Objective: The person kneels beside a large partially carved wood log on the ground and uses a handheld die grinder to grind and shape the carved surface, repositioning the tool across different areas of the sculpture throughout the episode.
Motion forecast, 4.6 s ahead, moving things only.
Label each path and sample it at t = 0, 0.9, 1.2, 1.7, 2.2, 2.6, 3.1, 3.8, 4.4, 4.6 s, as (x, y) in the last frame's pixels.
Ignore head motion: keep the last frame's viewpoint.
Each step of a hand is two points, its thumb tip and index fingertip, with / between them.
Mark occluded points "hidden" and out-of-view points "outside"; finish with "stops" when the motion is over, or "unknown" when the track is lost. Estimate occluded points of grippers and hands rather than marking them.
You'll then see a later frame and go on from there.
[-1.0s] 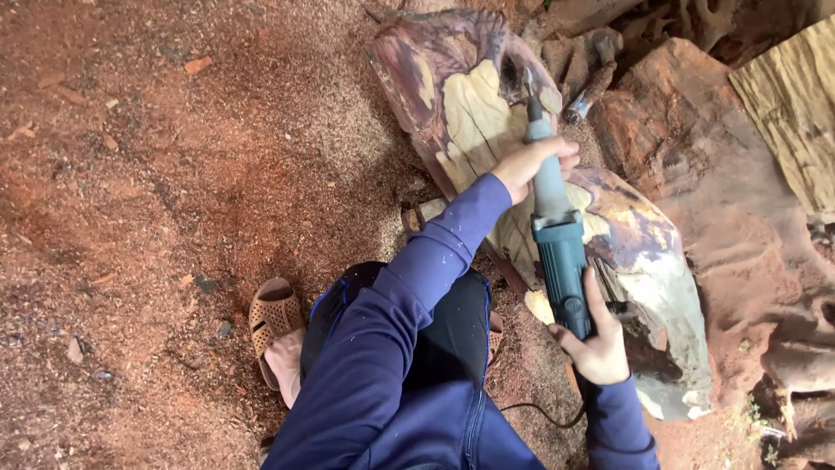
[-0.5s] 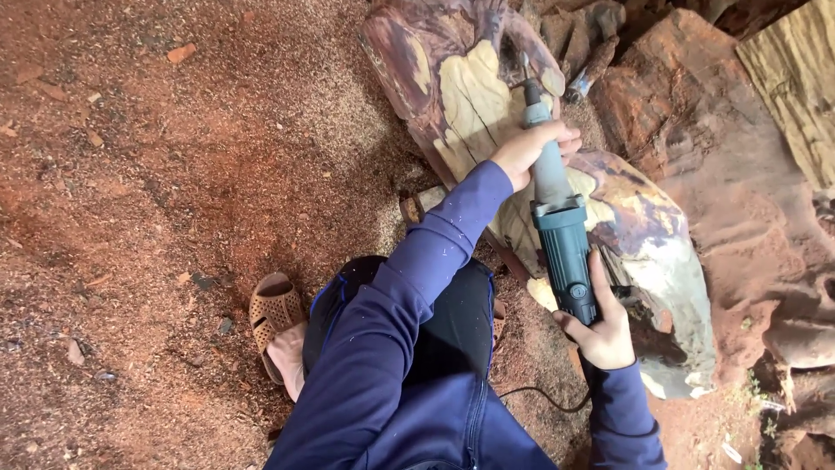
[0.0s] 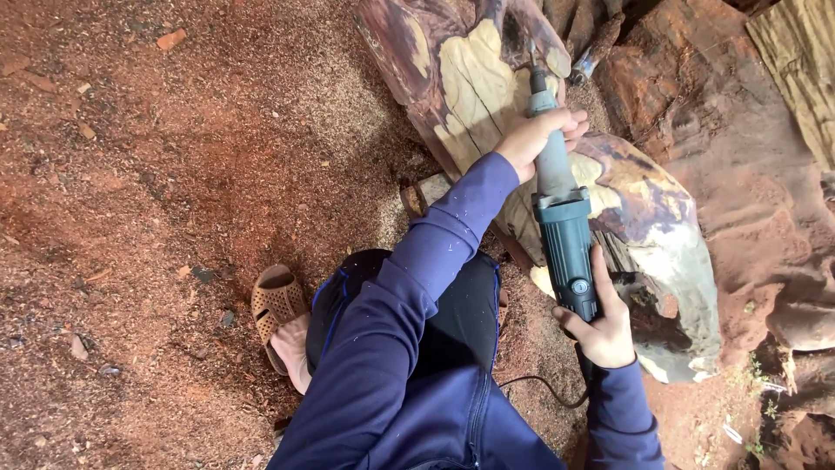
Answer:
left hand: (579, 120)/(580, 115) (574, 113)/(572, 123) (571, 112)/(574, 114) (568, 114)/(573, 114) (571, 118)/(575, 122) (579, 124)/(569, 124) (579, 124)/(570, 126) (578, 117)/(579, 119) (576, 124)/(581, 130) (574, 127)/(580, 134)
right hand: (545, 312)/(592, 246) (559, 306)/(600, 236) (579, 307)/(610, 237) (572, 305)/(605, 235) (574, 312)/(607, 241) (560, 317)/(603, 247) (563, 321)/(606, 254) (583, 312)/(615, 240) (588, 323)/(616, 248) (581, 326)/(616, 252)

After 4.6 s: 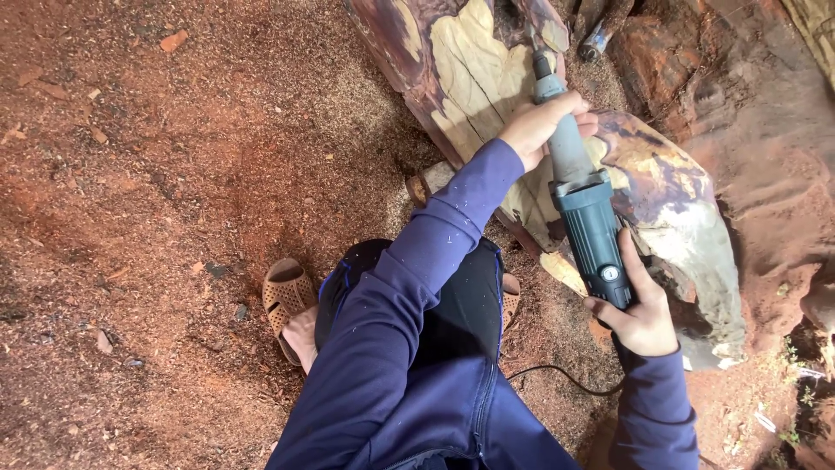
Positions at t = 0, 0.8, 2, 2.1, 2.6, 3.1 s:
teal and gray corded die grinder: (582, 195) (589, 197) (588, 210) (586, 212) (519, 260) (480, 234)
left hand: (580, 104)/(587, 111) (590, 108)/(591, 113) (599, 123)/(587, 128) (601, 124)/(588, 129) (574, 184)/(561, 181) (533, 160)/(516, 161)
right hand: (591, 309)/(626, 233) (599, 310)/(630, 235) (579, 318)/(620, 251) (573, 316)/(615, 250) (504, 354)/(460, 307) (462, 328)/(445, 269)

